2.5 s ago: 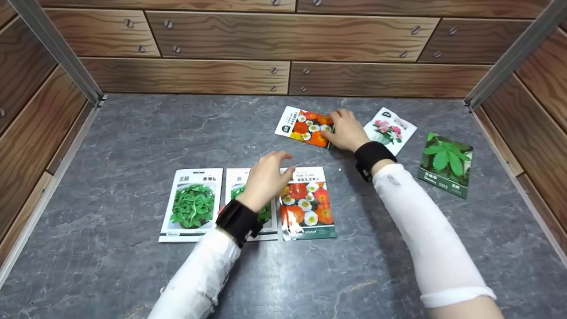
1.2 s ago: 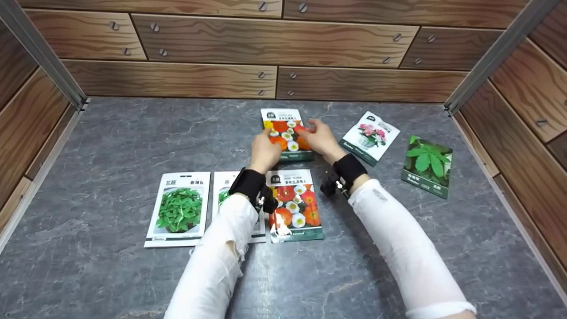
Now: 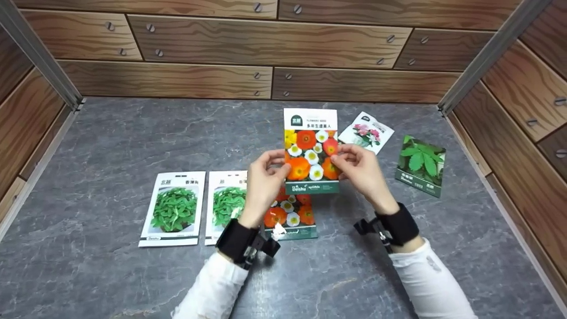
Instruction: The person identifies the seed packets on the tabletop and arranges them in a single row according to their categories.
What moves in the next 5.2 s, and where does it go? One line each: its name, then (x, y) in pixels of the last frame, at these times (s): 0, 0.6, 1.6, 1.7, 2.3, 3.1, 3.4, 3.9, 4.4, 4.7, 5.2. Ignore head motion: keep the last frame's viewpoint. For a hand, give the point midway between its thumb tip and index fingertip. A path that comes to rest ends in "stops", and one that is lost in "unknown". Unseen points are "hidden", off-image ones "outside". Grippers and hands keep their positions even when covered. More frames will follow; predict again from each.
orange and white poppy seed packet: (312, 151) (327, 162) (345, 182) (346, 182) (347, 188) (342, 198) (341, 199) stops
left hand: (296, 163) (310, 175) (332, 199) (335, 202) (349, 219) (340, 232) (335, 233) stops
right hand: (339, 160) (356, 172) (371, 187) (371, 187) (371, 188) (365, 192) (365, 192) (362, 196) (358, 201) (358, 201) (359, 207)

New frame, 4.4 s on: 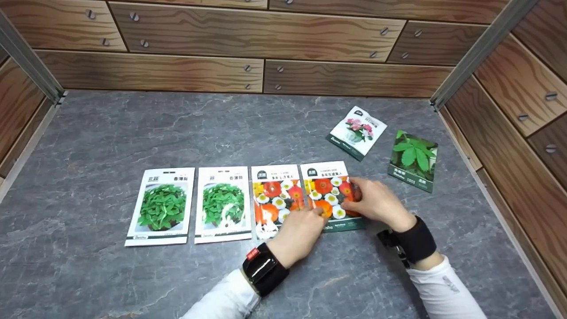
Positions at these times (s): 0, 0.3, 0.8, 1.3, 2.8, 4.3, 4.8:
white seed packet with pink lotus flowers: (356, 133) (356, 133) (356, 133) (356, 133) (358, 132) (294, 125) (297, 114)
left hand: (325, 229) (325, 229) (324, 229) (324, 230) (328, 163) (289, 141) (296, 131)
right hand: (350, 197) (351, 197) (351, 202) (352, 204) (374, 148) (310, 142) (310, 129)

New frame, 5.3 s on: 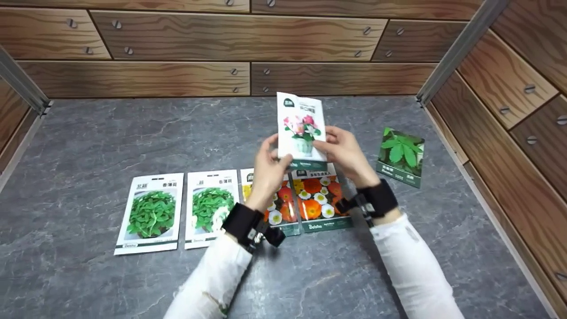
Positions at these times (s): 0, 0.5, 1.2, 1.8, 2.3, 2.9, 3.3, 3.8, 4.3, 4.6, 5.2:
white seed packet with pink lotus flowers: (302, 131) (322, 153) (335, 166) (357, 177) (373, 180) (376, 183) (371, 188) (367, 191) stops
left hand: (293, 150) (310, 168) (322, 182) (350, 193) (364, 199) (375, 217) (372, 223) (369, 226) (368, 227) (369, 226) (372, 221)
right hand: (322, 142) (347, 160) (360, 173) (381, 180) (394, 183) (394, 185) (390, 190) (391, 196) (387, 194) (388, 195) (389, 184)

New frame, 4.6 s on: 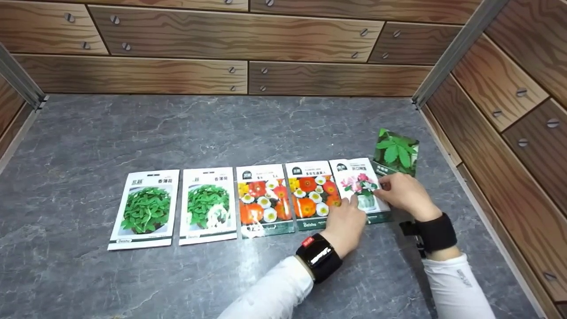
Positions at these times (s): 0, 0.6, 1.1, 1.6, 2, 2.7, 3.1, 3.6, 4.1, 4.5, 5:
dark green mimosa leaf seed packet: (395, 156) (395, 156) (395, 156) (395, 155) (395, 153) (407, 142) (403, 130) (366, 136) (371, 146) (389, 157) (403, 173)
left hand: (363, 225) (366, 220) (357, 186) (339, 176) (333, 170) (336, 172) (337, 170) (341, 165) (356, 174) (376, 188) (400, 205)
right hand: (382, 195) (383, 184) (406, 170) (409, 166) (414, 167) (429, 156) (423, 152) (391, 157) (396, 166) (417, 174) (431, 184)

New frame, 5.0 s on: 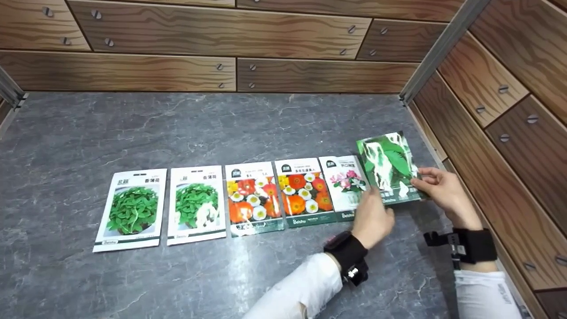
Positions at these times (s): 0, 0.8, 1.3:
left hand: (388, 200) (397, 212) (403, 215)

